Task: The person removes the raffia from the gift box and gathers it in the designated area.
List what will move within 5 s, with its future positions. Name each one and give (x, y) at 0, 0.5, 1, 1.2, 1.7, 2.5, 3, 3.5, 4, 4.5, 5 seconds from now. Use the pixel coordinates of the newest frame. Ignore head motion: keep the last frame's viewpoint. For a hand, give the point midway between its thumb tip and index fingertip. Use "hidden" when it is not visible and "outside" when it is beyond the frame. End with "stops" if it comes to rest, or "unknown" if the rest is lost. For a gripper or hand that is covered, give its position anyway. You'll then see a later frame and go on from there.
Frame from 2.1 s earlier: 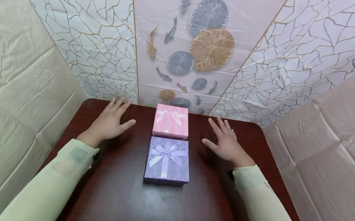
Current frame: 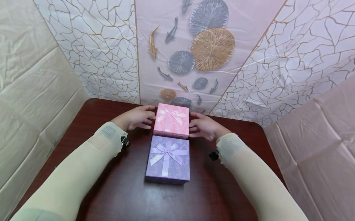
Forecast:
pink gift box lid with bow: (172, 120) (172, 120) (172, 120) (172, 120) (172, 119) (172, 118) (172, 117) (173, 114) (175, 109) (176, 106) (177, 104)
left hand: (159, 112) (161, 114) (162, 115) (163, 114) (162, 114) (163, 113) (163, 111) (163, 108) (164, 106) (163, 104) (163, 102)
right hand: (193, 118) (191, 119) (190, 120) (190, 120) (189, 120) (190, 119) (191, 118) (193, 115) (195, 111) (199, 106) (200, 104)

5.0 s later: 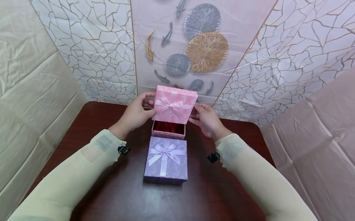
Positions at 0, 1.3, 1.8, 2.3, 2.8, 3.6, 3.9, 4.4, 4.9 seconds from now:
pink gift box lid with bow: (174, 105) (174, 112) (173, 112) (171, 114) (168, 114) (155, 110) (146, 109) (130, 109) (118, 111)
left hand: (160, 103) (160, 104) (158, 104) (158, 106) (157, 107) (143, 100) (135, 99) (120, 99) (109, 100)
right hand: (196, 105) (195, 110) (193, 111) (193, 111) (190, 110) (177, 109) (169, 107) (153, 106) (141, 106)

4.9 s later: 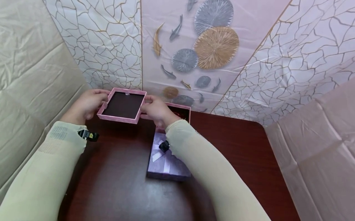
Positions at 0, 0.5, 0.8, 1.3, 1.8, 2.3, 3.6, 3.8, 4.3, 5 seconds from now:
pink gift box lid with bow: (123, 106) (116, 110) (114, 113) (114, 117) (114, 119) (114, 120) (112, 115) stops
left hand: (115, 94) (109, 98) (109, 102) (109, 107) (110, 109) (110, 110) (126, 96) (136, 96) (155, 103) (166, 110)
right hand: (146, 102) (139, 107) (137, 112) (136, 118) (135, 119) (133, 118) (143, 100) (148, 101) (158, 106) (166, 111)

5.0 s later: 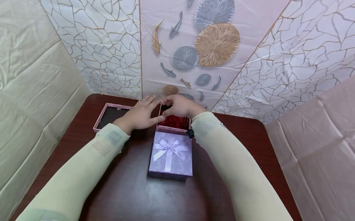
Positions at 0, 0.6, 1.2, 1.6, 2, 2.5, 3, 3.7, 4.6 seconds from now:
bunch of red raffia: (174, 122) (174, 122) (174, 122) (168, 116) (164, 116) (162, 117) hidden hidden (171, 114)
right hand: (166, 110) (170, 111) (171, 113) (169, 117) (169, 119) (168, 124) (169, 127) (170, 128) (178, 113)

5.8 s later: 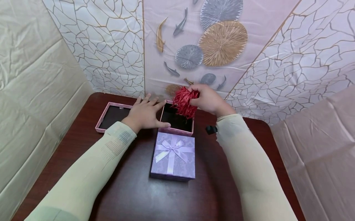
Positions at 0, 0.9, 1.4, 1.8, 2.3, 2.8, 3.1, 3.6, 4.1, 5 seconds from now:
bunch of red raffia: (186, 102) (211, 108) (215, 114) (221, 118) (222, 122) (222, 124) (221, 126) (219, 128) (217, 129) (216, 130)
right hand: (193, 99) (216, 108) (219, 111) (225, 114) (228, 119) (227, 120) (227, 121) (224, 124) (223, 126) (222, 129)

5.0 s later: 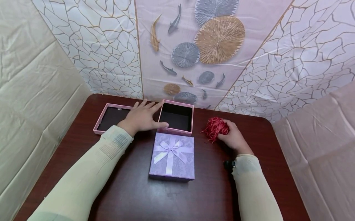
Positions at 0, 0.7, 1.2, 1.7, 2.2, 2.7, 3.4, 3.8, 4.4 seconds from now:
right hand: (222, 128) (222, 126) (222, 124) (224, 123) (225, 122) (222, 124) (211, 133) (202, 143) (195, 149)

